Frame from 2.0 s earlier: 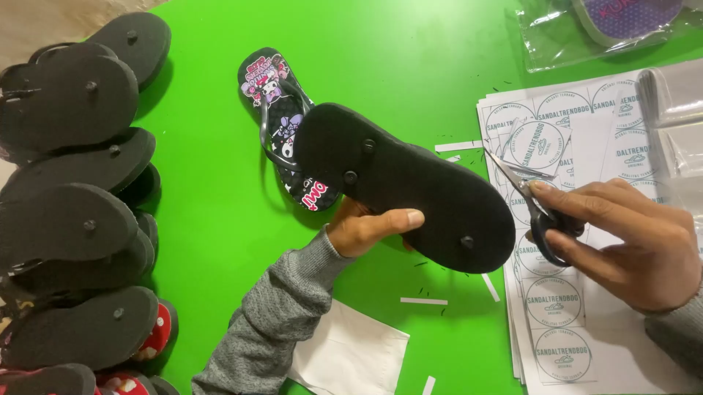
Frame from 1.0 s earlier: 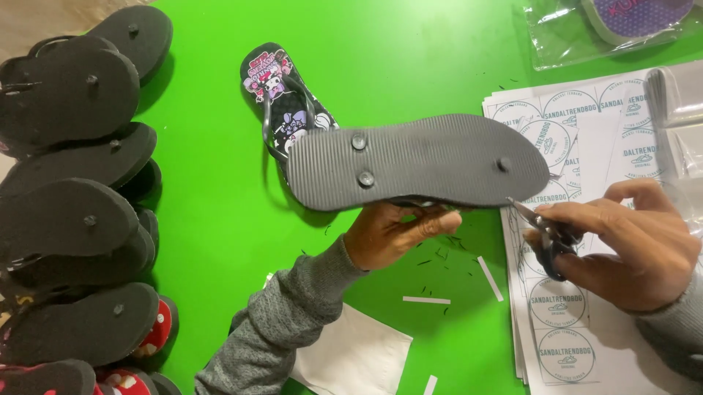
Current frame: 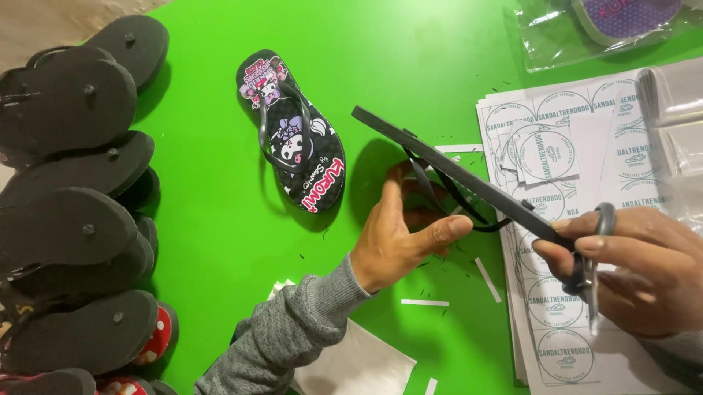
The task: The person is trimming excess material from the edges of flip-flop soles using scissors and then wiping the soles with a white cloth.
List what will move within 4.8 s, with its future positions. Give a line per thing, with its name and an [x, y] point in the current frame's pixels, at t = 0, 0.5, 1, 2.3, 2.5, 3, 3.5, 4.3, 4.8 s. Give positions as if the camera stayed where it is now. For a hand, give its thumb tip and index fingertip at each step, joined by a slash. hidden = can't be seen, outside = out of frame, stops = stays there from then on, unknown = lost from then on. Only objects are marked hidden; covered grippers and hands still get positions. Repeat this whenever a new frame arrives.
black cartoon-print flip-flop: [461, 181] [426, 184] [387, 164] [380, 160] [379, 158] [378, 148] stops
black-handled scissors: [590, 267] [577, 254] [520, 234] [508, 239] [514, 237] [515, 228] [502, 233] stops
left hand: [464, 222]/[429, 176] [414, 183]/[384, 143] [363, 156]/[348, 114] [361, 158]/[349, 116] [359, 157]/[344, 115] [404, 198]/[375, 127] [410, 199]/[376, 131] [408, 200]/[378, 138] [411, 200]/[383, 137]
right hand: [549, 265]/[578, 237] [538, 278]/[555, 219] [539, 265]/[534, 218] [532, 261]/[523, 228] [526, 256]/[527, 225] [527, 248]/[526, 220] [521, 268]/[515, 225] [520, 273]/[515, 229] [522, 263]/[514, 226]

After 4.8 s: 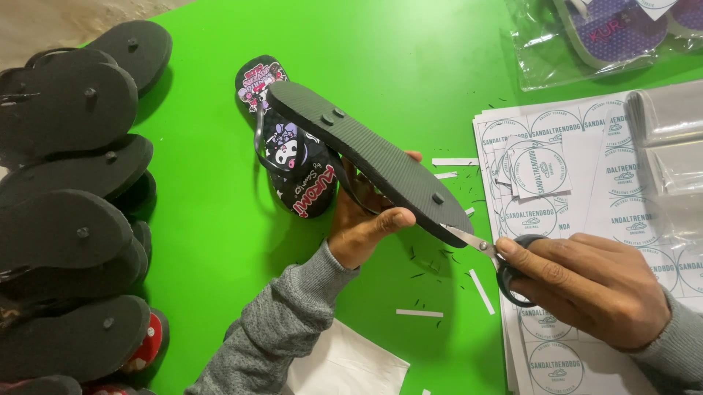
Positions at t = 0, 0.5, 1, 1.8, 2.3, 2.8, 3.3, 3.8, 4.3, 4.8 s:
black cartoon-print flip-flop: [371, 160] [377, 161] [377, 162] [378, 160] [378, 160] [379, 161] [379, 161] [378, 161] [384, 168] [379, 169]
black-handled scissors: [493, 251] [493, 249] [492, 252] [494, 249] [491, 247] [493, 247] [491, 245] [498, 236] stops
left hand: [408, 213]/[382, 150] [414, 216]/[395, 154] [413, 215]/[400, 162] [417, 217]/[399, 156] [421, 218]/[393, 149] [420, 216]/[393, 152] [425, 218]/[395, 152] [420, 213]/[394, 153] [449, 230]/[385, 160] [443, 232]/[376, 151]
right hand: [515, 277]/[508, 241] [509, 283]/[507, 242] [512, 274]/[506, 242] [517, 273]/[507, 240] [510, 276]/[506, 238] [511, 273]/[506, 238] [508, 272]/[504, 237] [515, 263]/[510, 230] [515, 269]/[511, 231] [515, 275]/[512, 236]

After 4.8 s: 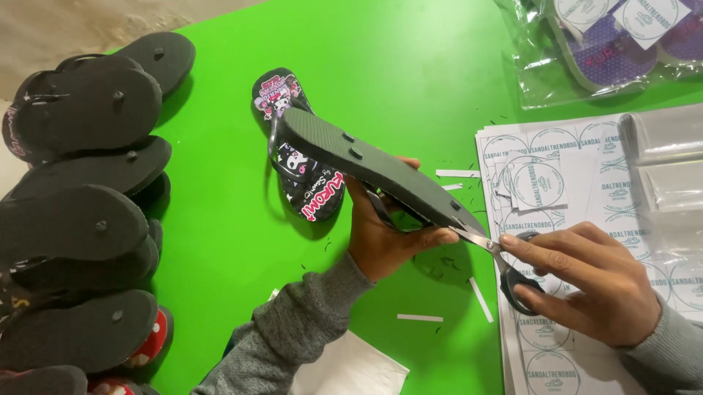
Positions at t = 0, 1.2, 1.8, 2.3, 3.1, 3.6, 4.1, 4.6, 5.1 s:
black cartoon-print flip-flop: [387, 176] [393, 176] [398, 178] [394, 176] [397, 178] [380, 170] [369, 168] [370, 169] [381, 166]
left hand: [446, 237]/[384, 159] [446, 245]/[398, 162] [451, 248]/[402, 164] [449, 245]/[402, 165] [454, 247]/[406, 168] [430, 231]/[386, 161] [395, 210]/[370, 145] [390, 210]/[377, 153] [392, 220]/[408, 161]
right hand: [514, 282]/[511, 244] [508, 281]/[506, 243] [509, 284]/[508, 243] [507, 281]/[505, 242] [506, 279]/[503, 240] [515, 267]/[509, 236] [511, 279]/[511, 247] [510, 273]/[508, 245] [503, 276]/[506, 248]

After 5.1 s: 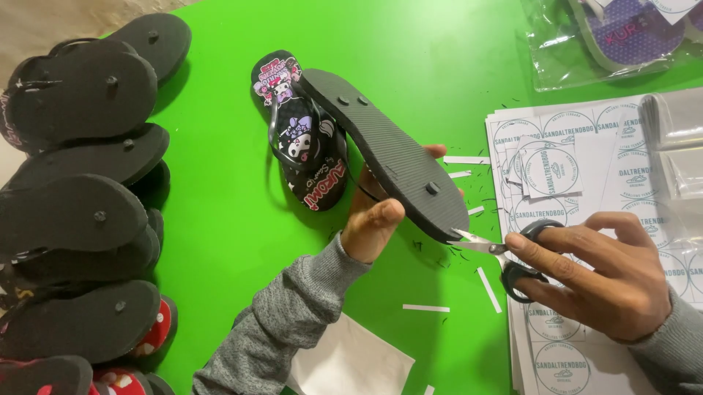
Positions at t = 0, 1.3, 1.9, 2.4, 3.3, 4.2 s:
left hand: [397, 210]/[414, 148] [415, 206]/[415, 146] [413, 204]/[409, 146] [418, 210]/[408, 149] [420, 208]/[407, 146] [410, 205]/[430, 156]

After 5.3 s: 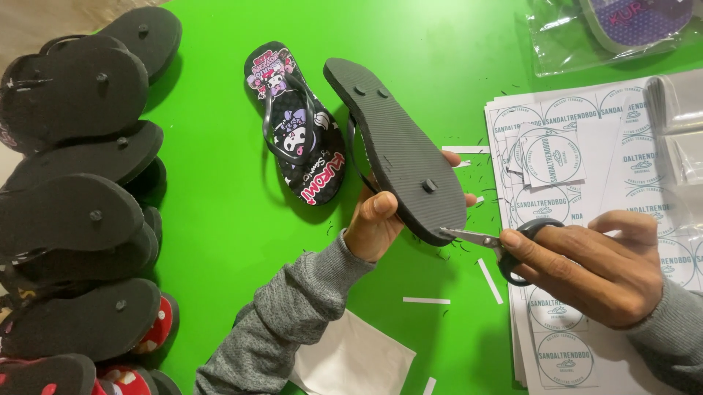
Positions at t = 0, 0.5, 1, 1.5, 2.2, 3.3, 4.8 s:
black cartoon-print flip-flop: [398, 149] [399, 148] [419, 155] [421, 156] [420, 133] [372, 151] [373, 164]
black-handled scissors: [498, 242] [487, 248] [485, 257] [485, 263] [510, 227] [520, 207] [522, 204]
left hand: [398, 197]/[437, 151] [372, 190]/[444, 161] [382, 201]/[458, 164] [380, 199]/[458, 167] [394, 212]/[422, 188] [440, 198]/[436, 163] [448, 207]/[446, 191]
right hand: [518, 255]/[512, 233] [516, 265]/[499, 234] [506, 262]/[495, 244] [512, 275]/[498, 247] [516, 240]/[522, 216] [525, 250]/[533, 199] [527, 236]/[537, 199]

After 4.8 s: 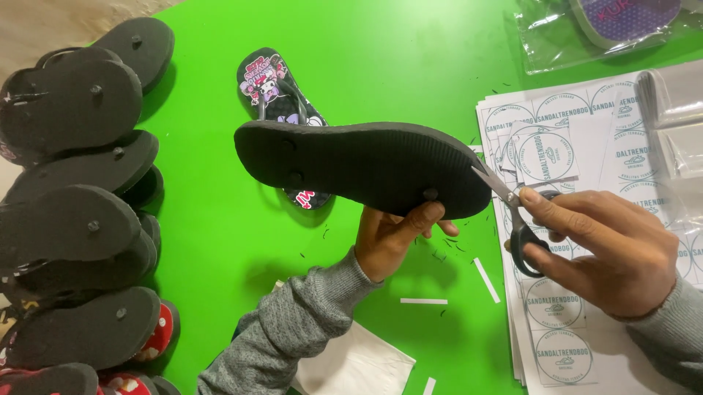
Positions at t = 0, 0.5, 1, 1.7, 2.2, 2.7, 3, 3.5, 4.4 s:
black cartoon-print flip-flop: [365, 167] [365, 164] [364, 164] [358, 168] [379, 165] stops
black-handled scissors: [515, 203] [521, 199] [511, 217] [496, 232] [496, 239] [495, 242] [493, 243] stops
left hand: [441, 208]/[438, 192] [448, 214]/[444, 191] [441, 216]/[406, 145] [420, 218]/[426, 174] [418, 216]/[426, 166] [401, 211]/[417, 166] [397, 207]/[416, 167] [398, 204]/[420, 167] [407, 212]/[425, 169]
right hand: [521, 235]/[529, 198] [525, 230]/[535, 191] [523, 253]/[528, 209] [510, 254]/[511, 223] [511, 266]/[509, 231] [508, 261]/[508, 230] [509, 260]/[506, 231] [507, 262]/[506, 229] [509, 268]/[505, 232]

